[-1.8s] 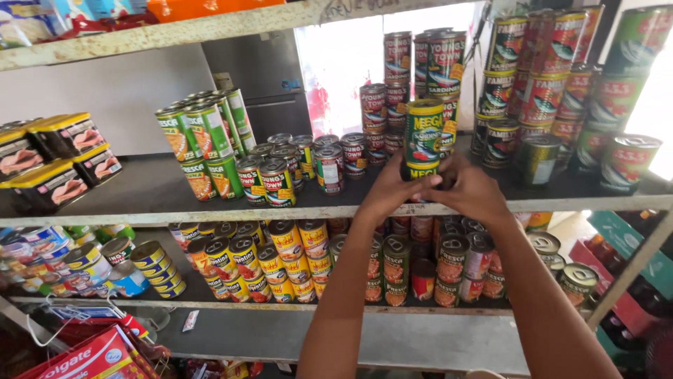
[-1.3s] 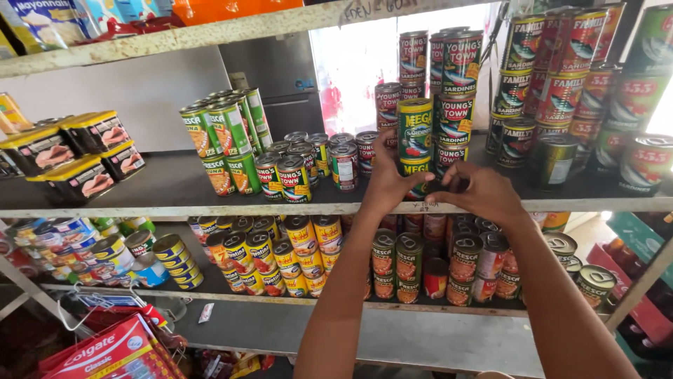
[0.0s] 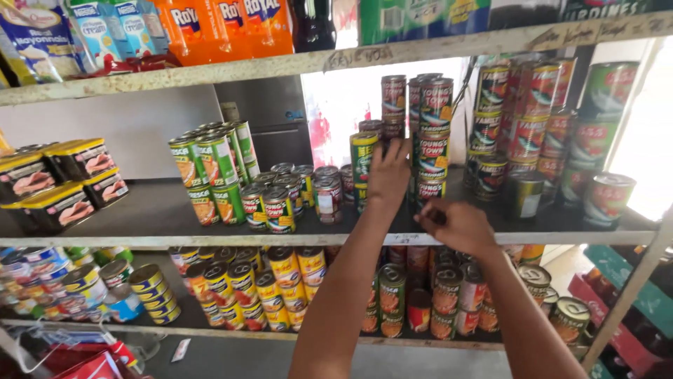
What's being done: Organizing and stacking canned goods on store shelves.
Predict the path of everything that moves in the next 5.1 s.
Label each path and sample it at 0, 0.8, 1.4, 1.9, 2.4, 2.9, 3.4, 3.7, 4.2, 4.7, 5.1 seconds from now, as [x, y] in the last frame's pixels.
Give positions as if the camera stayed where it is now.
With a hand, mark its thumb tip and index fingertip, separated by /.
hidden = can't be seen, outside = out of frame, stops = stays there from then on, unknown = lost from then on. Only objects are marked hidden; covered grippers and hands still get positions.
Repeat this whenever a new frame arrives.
stack of two green Mega sardine cans: [365, 171] [365, 171] [365, 171] [365, 171] [365, 171] [351, 176] [303, 163] [303, 163] [319, 175] [311, 182] [316, 174]
green Young's Town sardine can: [430, 193] [434, 206] [439, 199] [436, 211] stops
red Young's Town sardine can: [328, 200] [328, 200] [328, 200] [328, 200] [328, 200] [319, 194] [325, 181] [358, 180] [371, 204] [374, 204] [376, 200]
left hand: [401, 168]/[399, 158] [443, 203]/[440, 192] [443, 211]/[425, 173] [437, 229]/[414, 187] [328, 217]/[327, 180] [324, 205]/[314, 183] [334, 184]/[318, 159] [356, 181]/[335, 155] [344, 207]/[305, 166] [331, 209]/[298, 171] [333, 207]/[313, 172]
right hand: [417, 222]/[427, 220] [460, 186]/[463, 190] [455, 190]/[461, 181] [455, 194]/[463, 177] [376, 207]/[374, 188] [353, 207]/[375, 187] [365, 184]/[364, 178] [346, 206]/[359, 166] [359, 218]/[371, 189] [361, 216]/[391, 177] [362, 216]/[392, 180]

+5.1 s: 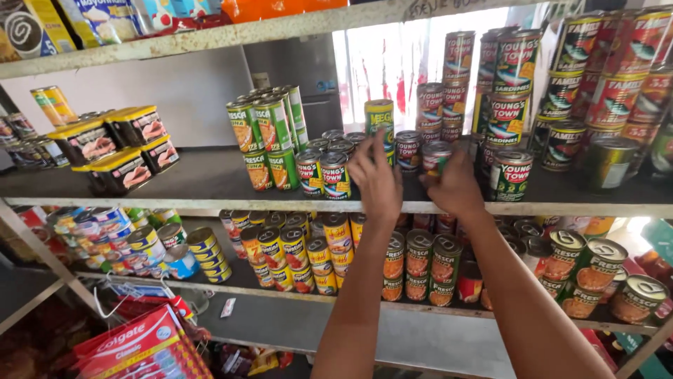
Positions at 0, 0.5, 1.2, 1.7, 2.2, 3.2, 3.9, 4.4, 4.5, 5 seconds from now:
red Young's Town sardine can: [436, 162] [448, 157] [465, 148] [477, 130] [471, 78] [435, 47] [439, 54] stops
red Young's Town sardine can: [408, 151] [417, 163] [428, 179] [431, 170] [425, 174] stops
left hand: [394, 168]/[379, 129] [430, 135]/[428, 128] [429, 157]/[430, 147] [427, 154]/[435, 118] [464, 113]/[477, 39] [450, 60]/[435, 22] [452, 73]/[413, 31] [435, 133]/[430, 84] [397, 157]/[390, 121] [401, 194]/[400, 189]
right hand: [418, 180]/[457, 140] [433, 172]/[472, 130] [449, 157]/[481, 129] [455, 142]/[513, 108] [454, 95]/[503, 51] [437, 124]/[431, 110] [440, 127]/[435, 116] [444, 126]/[438, 115] [438, 127]/[432, 121] [409, 159]/[425, 119]

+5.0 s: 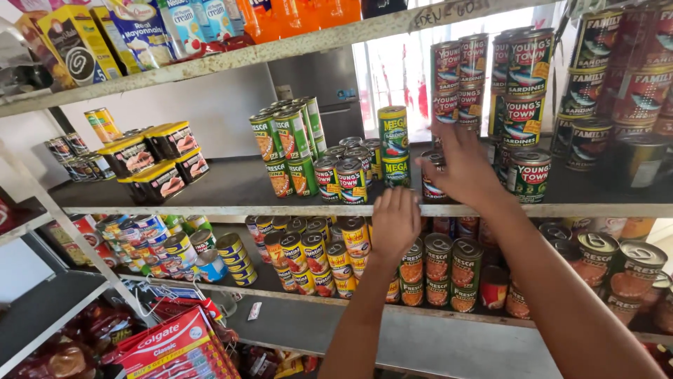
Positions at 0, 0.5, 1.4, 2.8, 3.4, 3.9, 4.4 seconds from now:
stack of two green Mega sardine cans: [394, 149] [391, 145] [412, 139] [278, 164] [232, 167] [255, 167] [253, 175]
left hand: [413, 199]/[411, 194] [417, 212]/[410, 197] [422, 212]/[413, 205] [269, 205]/[256, 193] [248, 194]/[240, 178] [264, 197]/[253, 182] [314, 206]/[301, 183]
right hand: [418, 167]/[431, 129] [375, 168]/[403, 114] [398, 162]/[436, 97] [271, 182]/[292, 123] [212, 191]/[205, 140] [235, 208]/[225, 174] [370, 191]/[377, 165]

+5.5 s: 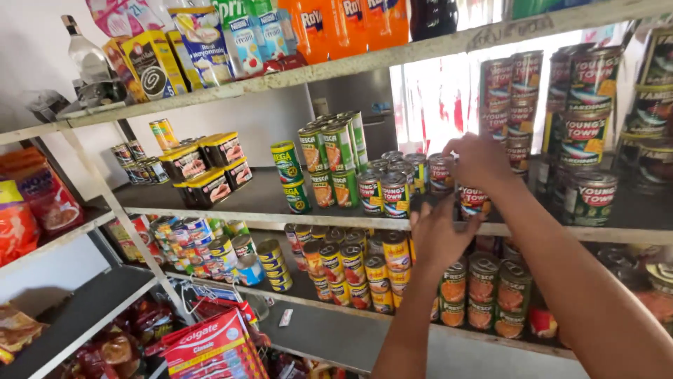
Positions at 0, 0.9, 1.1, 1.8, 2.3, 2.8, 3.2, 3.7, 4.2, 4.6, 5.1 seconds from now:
red Young's Town sardine can: [474, 199] [474, 199] [474, 199] [473, 195] [504, 179] [507, 175] [514, 172] [515, 174] [518, 166] [517, 172] [517, 172]
red Young's Town sardine can: [442, 174] [469, 144] [473, 156] [474, 153] [507, 138] [510, 135] [518, 130] stops
left hand: [482, 220]/[456, 198] [476, 217]/[451, 198] [478, 216]/[454, 201] [476, 217]/[453, 201] [496, 192]/[486, 184] [481, 187]/[454, 160] [476, 172]/[468, 169] [478, 175]/[469, 167] [475, 180]/[462, 168] [433, 224]/[437, 200] [394, 232]/[382, 217]
right hand: [441, 159]/[443, 153] [480, 126]/[478, 116] [479, 143]/[480, 133] [488, 207]/[505, 177] [501, 206]/[493, 192] [491, 199]/[492, 193] [493, 211]/[494, 191] [491, 209]/[497, 193] [498, 202]/[496, 195] [486, 206]/[482, 196] [387, 200]/[398, 169]

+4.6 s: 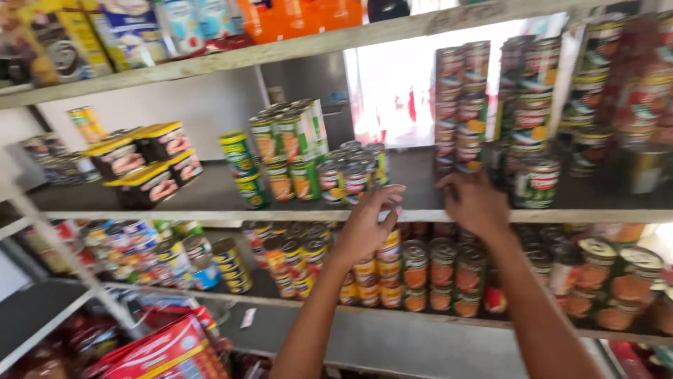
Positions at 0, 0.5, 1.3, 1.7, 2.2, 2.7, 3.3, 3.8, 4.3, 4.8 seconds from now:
green Young's Town sardine can: [359, 182] [359, 182] [531, 129] [555, 138] [561, 141] [562, 142] [565, 136] stops
green Young's Town sardine can: [332, 181] [332, 181] [332, 181] [332, 181] [332, 181] [332, 181] [332, 181] [332, 181] [337, 182] [469, 115]
left hand: [398, 212]/[401, 188] [360, 223]/[347, 208] [429, 230]/[422, 209] [560, 238]/[558, 189] [556, 235]/[564, 191] [562, 236]/[571, 196] [530, 229]/[526, 199] [336, 198]/[315, 168] [352, 198]/[318, 177] [500, 141]/[444, 84]
right hand: [447, 193]/[443, 184] [352, 190]/[362, 159] [512, 143]/[562, 93] [543, 145]/[580, 106] [554, 147]/[588, 101] [562, 149]/[585, 106] [587, 155]/[587, 141] [382, 210]/[375, 195] [373, 202]/[373, 187] [465, 155]/[510, 97]

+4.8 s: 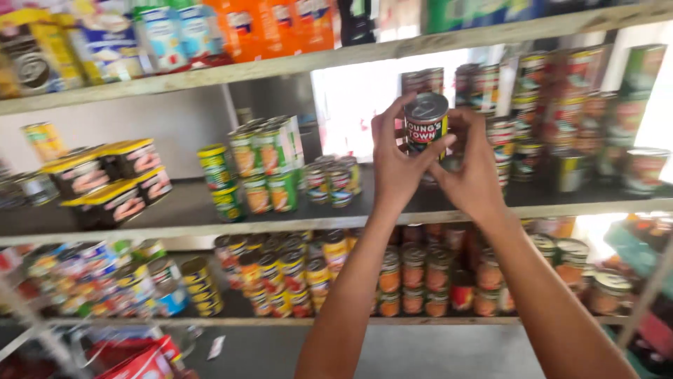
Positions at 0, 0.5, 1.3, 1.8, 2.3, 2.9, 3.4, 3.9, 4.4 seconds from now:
green Young's Town sardine can: [426, 124] [502, 94] [496, 95] [500, 91] stops
green Young's Town sardine can: [340, 185] [340, 185] [340, 185] [340, 185] [340, 185] [348, 179] [381, 168] [390, 189] [390, 189]
left hand: [451, 142]/[407, 99] [519, 191]/[514, 153] [508, 191]/[511, 163] [501, 194]/[496, 166] [360, 184]/[343, 160] [348, 200]/[335, 164] [350, 199]/[343, 182] [353, 201]/[343, 187] [350, 202]/[341, 196]
right hand: [426, 154]/[455, 109] [497, 108]/[526, 74] [497, 110]/[506, 102] [522, 118]/[541, 83] [381, 181]/[378, 159] [346, 187]/[356, 166] [379, 170]/[390, 155] [352, 162]/[351, 153] [360, 170]/[363, 161]

